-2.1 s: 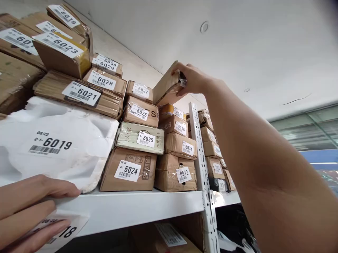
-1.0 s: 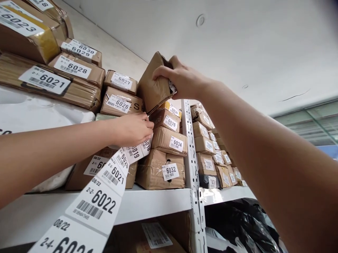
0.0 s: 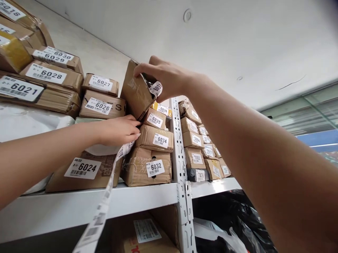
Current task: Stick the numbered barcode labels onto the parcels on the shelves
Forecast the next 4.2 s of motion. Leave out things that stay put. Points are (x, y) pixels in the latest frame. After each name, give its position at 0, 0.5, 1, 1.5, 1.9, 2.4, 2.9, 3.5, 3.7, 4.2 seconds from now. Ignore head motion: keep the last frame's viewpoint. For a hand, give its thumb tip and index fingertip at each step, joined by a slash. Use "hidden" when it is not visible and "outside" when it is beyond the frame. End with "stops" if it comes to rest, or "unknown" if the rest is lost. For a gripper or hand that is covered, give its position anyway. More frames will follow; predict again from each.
brown cardboard box: (138, 90) (138, 92) (137, 89) (140, 89) (138, 88) (140, 89) (140, 85) (144, 82) (144, 82) hidden
strip of barcode labels: (106, 200) (129, 188) (99, 203) (102, 208) (110, 210) (66, 192) (95, 204) outside hidden hidden
left hand: (138, 135)/(133, 139) (140, 136)/(131, 142) (128, 121)/(123, 128) (132, 129)/(125, 136) (133, 129)/(129, 135) (125, 130)/(123, 129) (130, 126)/(125, 127) (134, 223)/(133, 247) unknown
right hand: (153, 105)/(135, 78) (155, 105)/(133, 81) (147, 108)/(130, 70) (143, 94)/(138, 66) (142, 113)/(136, 78) (146, 101)/(137, 64) (143, 90)/(135, 47) (188, 218)/(182, 174) unknown

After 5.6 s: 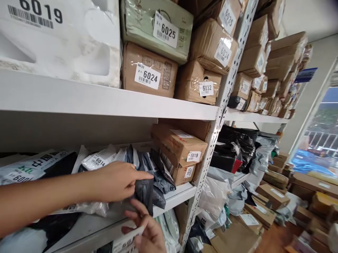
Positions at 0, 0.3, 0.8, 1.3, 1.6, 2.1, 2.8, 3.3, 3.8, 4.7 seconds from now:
strip of barcode labels: (127, 242) (134, 237) (121, 225) (128, 226) (128, 220) (129, 214) (131, 212) (140, 212) (137, 220) (125, 222)
dark gray mailer bag: (143, 188) (129, 172) (132, 179) (135, 187) (136, 185) (134, 182) (137, 178) (137, 168) (133, 173) (126, 184)
small white mailer bag: hidden hidden hidden (142, 161) (142, 161) (142, 161) (142, 161) (142, 161) (136, 164) (137, 161)
gray plastic mailer bag: (156, 184) (156, 184) (156, 184) (157, 176) (158, 175) (157, 174) (157, 171) (154, 177) stops
left hand: (131, 183)/(145, 184) (114, 177)/(125, 181) unknown
right hand: (135, 242)/(137, 236) (144, 231)/(146, 230) (125, 227)/(123, 223) (135, 223)/(133, 216) (135, 219)/(137, 209) (135, 213)/(138, 206) (136, 210)/(139, 206) (147, 194)/(149, 198) (145, 194)/(141, 197) (132, 183)/(129, 181)

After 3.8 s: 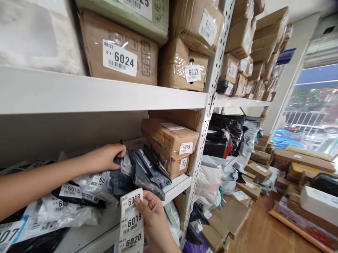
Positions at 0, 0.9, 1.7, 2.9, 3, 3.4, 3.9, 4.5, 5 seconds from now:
strip of barcode labels: (131, 223) (119, 227) (123, 225) (118, 225) (117, 223) (135, 224) (136, 216) (137, 216) (159, 216)
dark gray mailer bag: (120, 176) (113, 187) (113, 199) stops
gray plastic mailer bag: (145, 176) (145, 176) (145, 176) (146, 177) (146, 177) (148, 176) (148, 176) (151, 172) (142, 188)
barcode label 6018: hidden (121, 189) hidden (117, 194) stops
left hand: (118, 166)/(122, 161) (124, 176)/(120, 181) (128, 170)/(129, 172) (128, 171)/(129, 171) (130, 169)/(131, 169) (125, 168)/(132, 163) (141, 174)/(136, 180) (137, 176)/(135, 179) (146, 183)/(147, 189)
right hand: (137, 195)/(134, 198) (122, 185)/(121, 182) (131, 184)/(130, 188) (128, 178)/(131, 180) (127, 178)/(130, 179) (137, 199)/(141, 212) (141, 184)/(136, 181) (145, 192)/(144, 205) (164, 194)/(161, 195)

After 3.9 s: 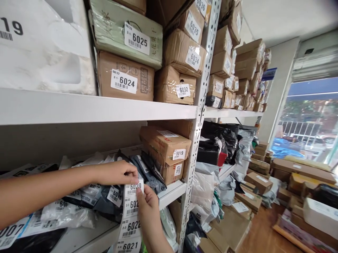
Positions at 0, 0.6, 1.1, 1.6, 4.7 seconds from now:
strip of barcode labels: (131, 218) (132, 219) (152, 218) (151, 211) (154, 201)
gray plastic mailer bag: (145, 174) (147, 177) (138, 191) (133, 184) (133, 184)
small dark mailer bag: (155, 177) (155, 177) (155, 177) (141, 167) (140, 169)
left hand: (138, 178)/(133, 184) (134, 181)/(132, 184) (142, 188)/(143, 193) (150, 179)/(145, 181) (141, 180)/(144, 189)
right hand: (137, 187)/(132, 185) (140, 195)/(139, 209) (158, 197)/(155, 199) (156, 182)/(158, 197) (161, 191)/(156, 197)

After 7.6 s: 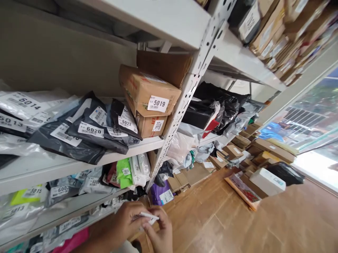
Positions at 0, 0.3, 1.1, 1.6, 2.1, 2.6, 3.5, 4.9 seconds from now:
strip of barcode labels: (148, 218) (155, 227) (154, 232) (135, 210) (128, 213) (138, 202) (134, 202) (124, 212)
crumpled black mailer bag: hidden hidden hidden (135, 194) (132, 194) (131, 193) (125, 192) (126, 192)
left hand: (150, 215)/(148, 221) (154, 222)/(155, 230) (133, 195)/(131, 200) (129, 196)/(132, 190) (127, 192)/(129, 187) (133, 193)/(142, 180) (131, 191)/(137, 182) (125, 194)/(127, 198)
right hand: (142, 224)/(147, 218) (157, 227)/(155, 228) (158, 224)/(155, 225) (139, 205)/(136, 207) (132, 205)/(130, 204) (140, 195)/(139, 196) (130, 195)/(132, 193) (130, 198)/(128, 197)

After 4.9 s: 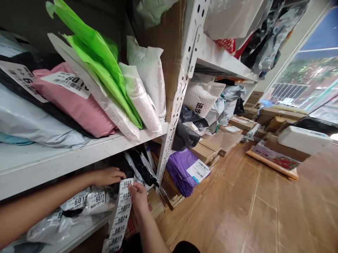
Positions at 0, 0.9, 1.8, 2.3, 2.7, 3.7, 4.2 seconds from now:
strip of barcode labels: (120, 214) (129, 217) (133, 202) (132, 203) (136, 201) (158, 206) (143, 202)
crumpled black mailer bag: (119, 172) (132, 181) (127, 187) stops
left hand: (119, 180)/(123, 187) (130, 174)/(136, 169) (138, 173)/(136, 176) (139, 172)/(135, 177) (138, 177)/(135, 176) (140, 173)/(146, 175) (143, 171)/(142, 172)
right hand: (129, 184)/(127, 186) (140, 190)/(140, 202) (138, 174)/(137, 180) (139, 177)/(137, 175) (140, 177)/(138, 178) (155, 187)/(156, 187) (143, 176)/(143, 181)

